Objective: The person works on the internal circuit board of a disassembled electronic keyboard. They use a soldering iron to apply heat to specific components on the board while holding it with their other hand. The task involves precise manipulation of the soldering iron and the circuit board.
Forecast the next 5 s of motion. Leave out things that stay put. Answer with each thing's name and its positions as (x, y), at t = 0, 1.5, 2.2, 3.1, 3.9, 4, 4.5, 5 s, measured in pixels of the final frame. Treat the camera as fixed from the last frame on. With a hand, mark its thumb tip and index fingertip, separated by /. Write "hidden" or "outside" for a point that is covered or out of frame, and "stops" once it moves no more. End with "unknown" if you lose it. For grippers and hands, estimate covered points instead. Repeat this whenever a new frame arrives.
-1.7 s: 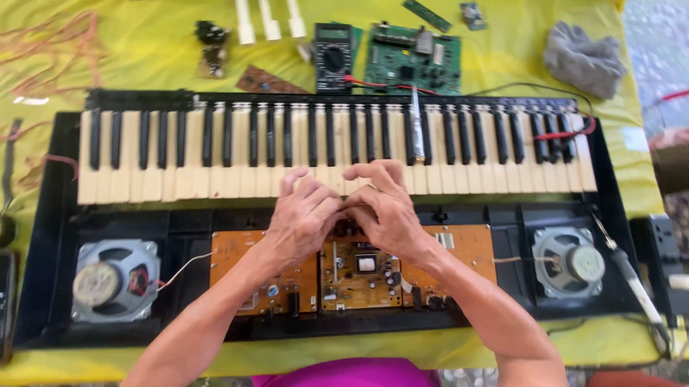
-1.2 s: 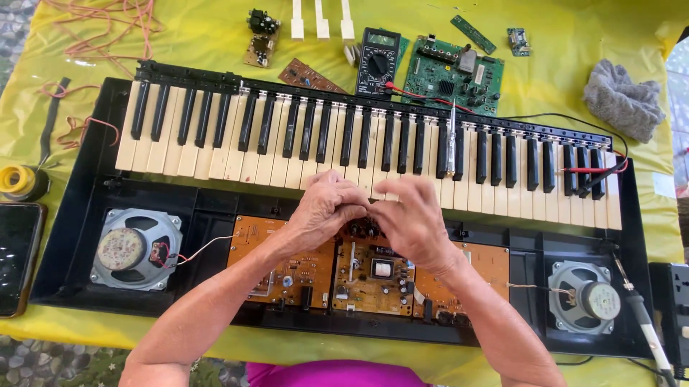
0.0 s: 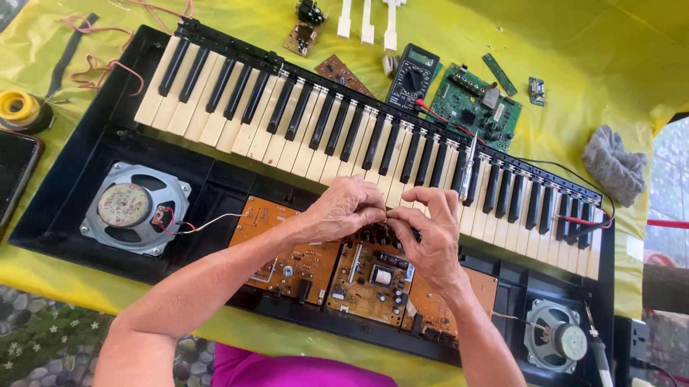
brown circuit board with knobs and green module: (377, 233) (396, 232) (389, 233) (383, 234) (379, 243) stops
left hand: (386, 213)/(384, 220) (397, 213)/(396, 210) (387, 211)/(386, 217) (389, 212)/(385, 219) (380, 224)/(379, 229) (382, 224)/(382, 228) (382, 223)/(383, 224) (388, 226)/(389, 216)
right hand: (390, 216)/(391, 215) (404, 210)/(399, 214) (395, 213)/(396, 211) (392, 216)/(396, 207) (393, 221)/(398, 220) (397, 223)/(400, 221) (407, 232)/(409, 219) (432, 220)/(430, 209)

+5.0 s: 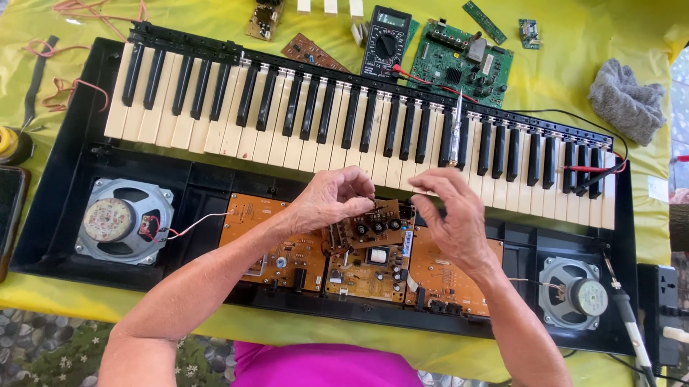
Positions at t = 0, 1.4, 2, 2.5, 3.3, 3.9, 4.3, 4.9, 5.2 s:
brown circuit board with knobs and green module: (368, 225) (361, 234) (382, 221) (387, 180) (369, 179) (372, 172) (375, 179) (369, 185) (365, 181)
left hand: (371, 204)/(372, 194) (371, 202)/(368, 206) (356, 164)/(371, 168) (373, 203)/(392, 173) (368, 205)/(370, 140) (324, 166)/(371, 138) (331, 151)/(370, 149) (356, 165)/(365, 144) (354, 158)/(366, 139)
right hand: (414, 193)/(412, 181) (388, 208)/(386, 195) (423, 193)/(413, 197) (432, 184)/(423, 183) (435, 186)/(444, 176) (436, 183)/(435, 174) (383, 218)/(388, 204) (361, 212)/(373, 214) (360, 212)/(368, 208)

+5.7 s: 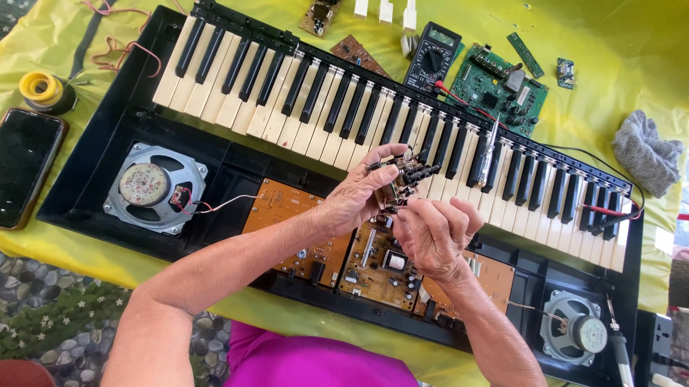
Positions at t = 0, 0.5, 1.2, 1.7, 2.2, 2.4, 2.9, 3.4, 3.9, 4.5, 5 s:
brown circuit board with knobs and green module: (401, 183) (398, 187) (396, 189) (400, 194) (400, 196) (410, 195) (440, 207) (433, 217) (424, 207) (412, 201) (413, 206)
left hand: (391, 168)/(398, 153) (398, 174)/(405, 157) (399, 175)/(407, 161) (401, 182)/(408, 168) (402, 183)/(412, 168) (403, 187)/(420, 166) (414, 221)/(424, 175) (415, 220)/(423, 193) (426, 253)/(427, 175) (425, 242)/(423, 168) (426, 246)/(424, 170)
right hand: (399, 214)/(405, 213) (407, 205)/(415, 210) (404, 206)/(407, 205) (406, 206)/(413, 209) (409, 197)/(417, 197) (433, 190)/(431, 194) (478, 186)/(464, 191) (466, 180)/(458, 188) (459, 195)/(447, 202) (426, 223)/(428, 215) (431, 218)/(430, 222)

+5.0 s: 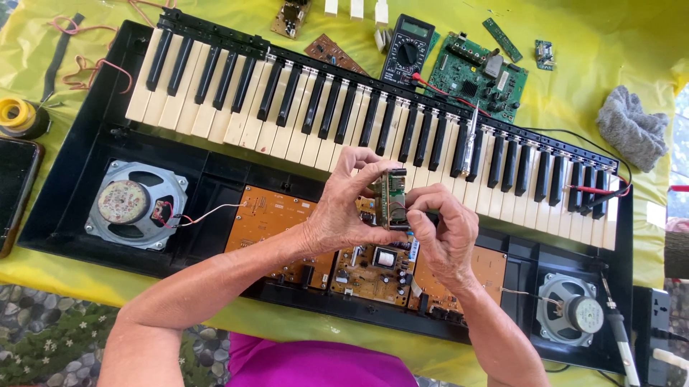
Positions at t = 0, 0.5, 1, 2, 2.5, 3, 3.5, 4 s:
brown circuit board with knobs and green module: (391, 200) (393, 199) (397, 209) (412, 220) (411, 237) (401, 237) (408, 237) (382, 231)
left hand: (407, 239)/(399, 163) (406, 238)/(396, 166) (409, 250)/(408, 176) (422, 260)/(422, 188) (416, 283)/(415, 201) (414, 278)/(401, 199) (420, 275)/(406, 196) (378, 249)/(379, 201)
right hand: (409, 210)/(410, 215) (410, 209)/(412, 212) (408, 220)/(415, 218) (432, 233)/(436, 229) (436, 262)/(435, 248) (419, 262)/(417, 245) (421, 271)/(419, 243) (420, 254)/(419, 243)

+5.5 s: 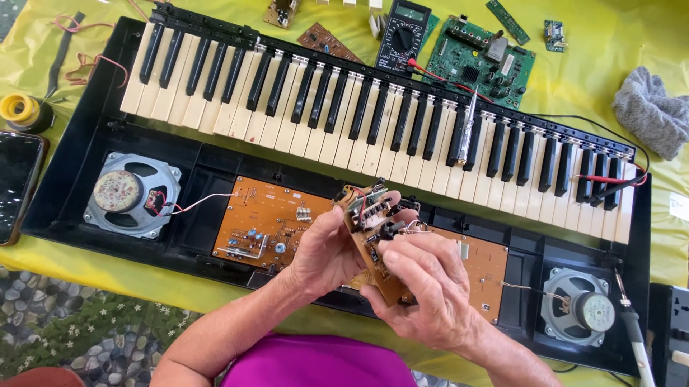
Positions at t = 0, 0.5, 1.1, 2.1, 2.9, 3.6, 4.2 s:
brown circuit board with knobs and green module: (376, 239) (374, 238) (377, 229) (387, 228) (387, 226) (390, 223) (394, 219)
left hand: (344, 212)/(394, 198) (341, 240)/(391, 194) (357, 264)/(375, 195) (376, 269)/(384, 197) (401, 259)/(383, 184) (388, 241)/(394, 190) (400, 236)/(402, 194)
right hand: (361, 286)/(390, 255) (358, 311)/(376, 268) (402, 264)/(402, 240) (403, 243)/(409, 245) (409, 239)/(414, 232) (413, 246)/(411, 229) (405, 235)/(412, 226)

